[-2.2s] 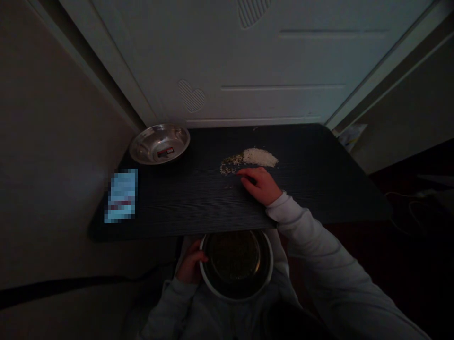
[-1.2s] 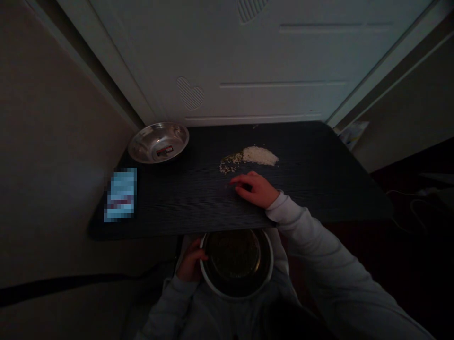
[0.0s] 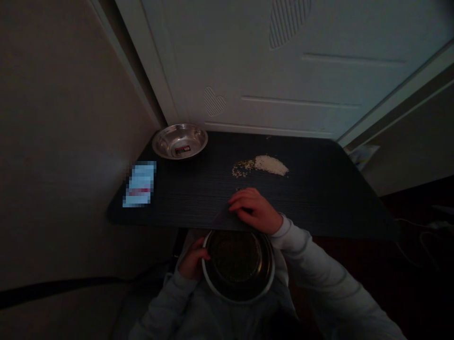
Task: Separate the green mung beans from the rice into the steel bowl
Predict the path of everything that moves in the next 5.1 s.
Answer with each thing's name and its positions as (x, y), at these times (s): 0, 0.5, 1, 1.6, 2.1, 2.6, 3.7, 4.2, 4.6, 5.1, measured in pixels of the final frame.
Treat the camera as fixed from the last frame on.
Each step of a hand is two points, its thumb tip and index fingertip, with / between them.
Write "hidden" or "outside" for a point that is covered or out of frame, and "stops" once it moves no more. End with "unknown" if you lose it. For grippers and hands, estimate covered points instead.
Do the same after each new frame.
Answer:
clear plastic scraper: (223, 209) (217, 214) (235, 208) (272, 183) (256, 195) (241, 208) (235, 215) (234, 215) (237, 212) (252, 176)
right hand: (239, 212)/(230, 213) (233, 212)/(224, 215) (252, 211)/(244, 212) (280, 187)/(276, 180) (266, 198)/(263, 194) (253, 211)/(249, 206) (246, 218)/(241, 213) (245, 218)/(239, 213) (250, 217)/(242, 210) (261, 175)/(255, 172)

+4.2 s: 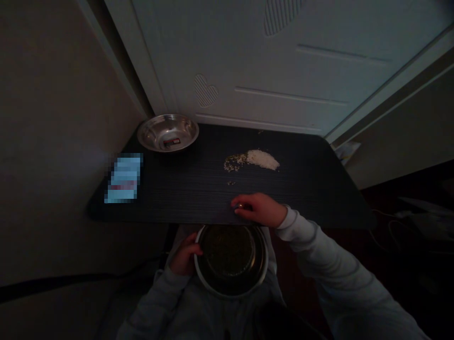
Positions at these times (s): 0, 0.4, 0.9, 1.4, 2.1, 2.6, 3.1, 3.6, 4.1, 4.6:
clear plastic scraper: (226, 210) (229, 207) (244, 170) (240, 175) (241, 178) (243, 176) stops
left hand: (202, 253)/(206, 239) (202, 252)/(208, 239) (202, 251)/(207, 234) (206, 248)/(212, 230) (205, 249)/(212, 230) (204, 249)/(212, 230) (205, 249)/(211, 231) stops
right hand: (237, 213)/(231, 207) (242, 211)/(234, 204) (252, 169)/(247, 167) (252, 175)/(245, 172) (253, 175)/(246, 172) stops

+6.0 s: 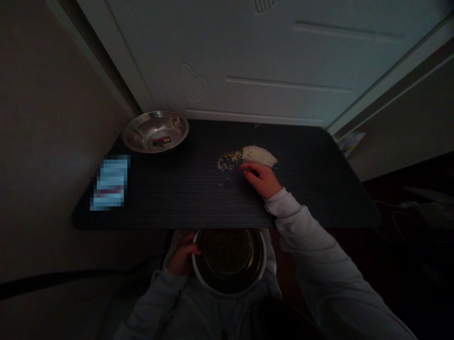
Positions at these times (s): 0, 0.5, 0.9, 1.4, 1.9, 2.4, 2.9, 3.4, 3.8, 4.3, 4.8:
clear plastic scraper: (234, 175) (234, 176) (233, 176) (229, 181) (219, 202) (217, 217) (214, 218) (213, 220) (213, 220) (213, 220) (214, 194)
left hand: (199, 253)/(207, 234) (199, 253)/(206, 234) (199, 252)/(206, 235) (198, 253)/(205, 235) (195, 252)/(201, 231) (194, 251)/(198, 234) stops
right hand: (246, 174)/(238, 171) (245, 175)/(239, 172) (245, 175)/(237, 172) (240, 180)/(235, 178) (230, 203)/(230, 199) (228, 212)/(227, 206) (226, 214)/(225, 209) (225, 215)/(226, 210) (225, 216)/(226, 210) (224, 215)/(226, 210) (224, 197)/(228, 195)

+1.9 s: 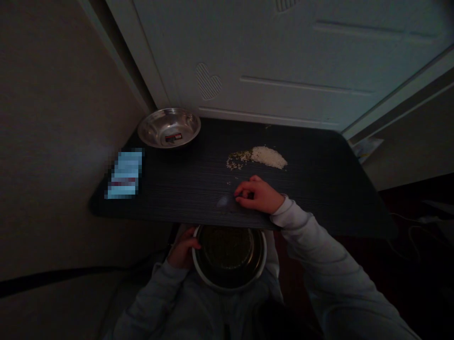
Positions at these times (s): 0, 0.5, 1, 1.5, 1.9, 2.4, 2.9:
clear plastic scraper: (226, 200) (223, 214) (221, 215) (220, 218) (219, 218) (220, 218) (222, 192)
right hand: (237, 202)/(237, 198) (235, 211)/(233, 205) (233, 212)/(232, 207) (231, 213)/(232, 208) (231, 214)/(232, 208) (231, 213)/(233, 209) (231, 196)/(236, 194)

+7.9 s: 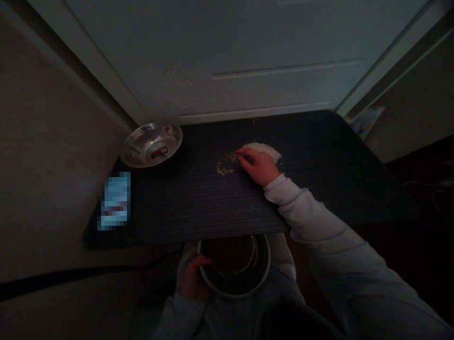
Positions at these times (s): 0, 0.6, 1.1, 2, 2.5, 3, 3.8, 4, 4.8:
clear plastic scraper: (229, 161) (226, 172) (225, 176) stops
right hand: (240, 159)/(235, 154) (238, 170)/(232, 163) (237, 175)/(231, 170) (235, 179)/(229, 174) (236, 182)/(228, 178) (238, 180)/(232, 177) (236, 181)/(230, 177) stops

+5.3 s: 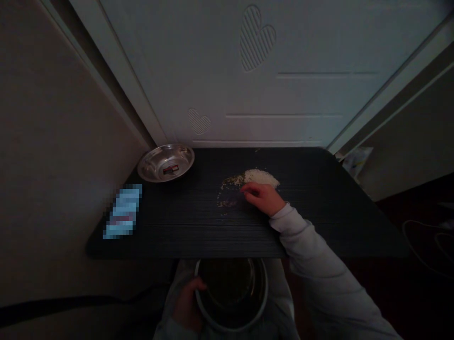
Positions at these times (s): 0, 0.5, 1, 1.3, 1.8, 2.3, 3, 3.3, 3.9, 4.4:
steel bowl of mung beans: (231, 292) (231, 292) (232, 291) (233, 290) (233, 292) (226, 291) (215, 290) (210, 288) (213, 282) (214, 276)
clear plastic scraper: (233, 196) (234, 198) (237, 203) (240, 208) (245, 233) (232, 250) (235, 221) (229, 218) (221, 226) (215, 234)
right hand: (246, 195)/(240, 192) (246, 198)/(240, 195) (248, 199)/(243, 198) (249, 204)/(246, 202) (251, 228)/(248, 226) (244, 242)/(240, 240) (248, 217)/(244, 213) (240, 214)/(237, 210) (231, 219)/(229, 216) (224, 231)/(223, 227)

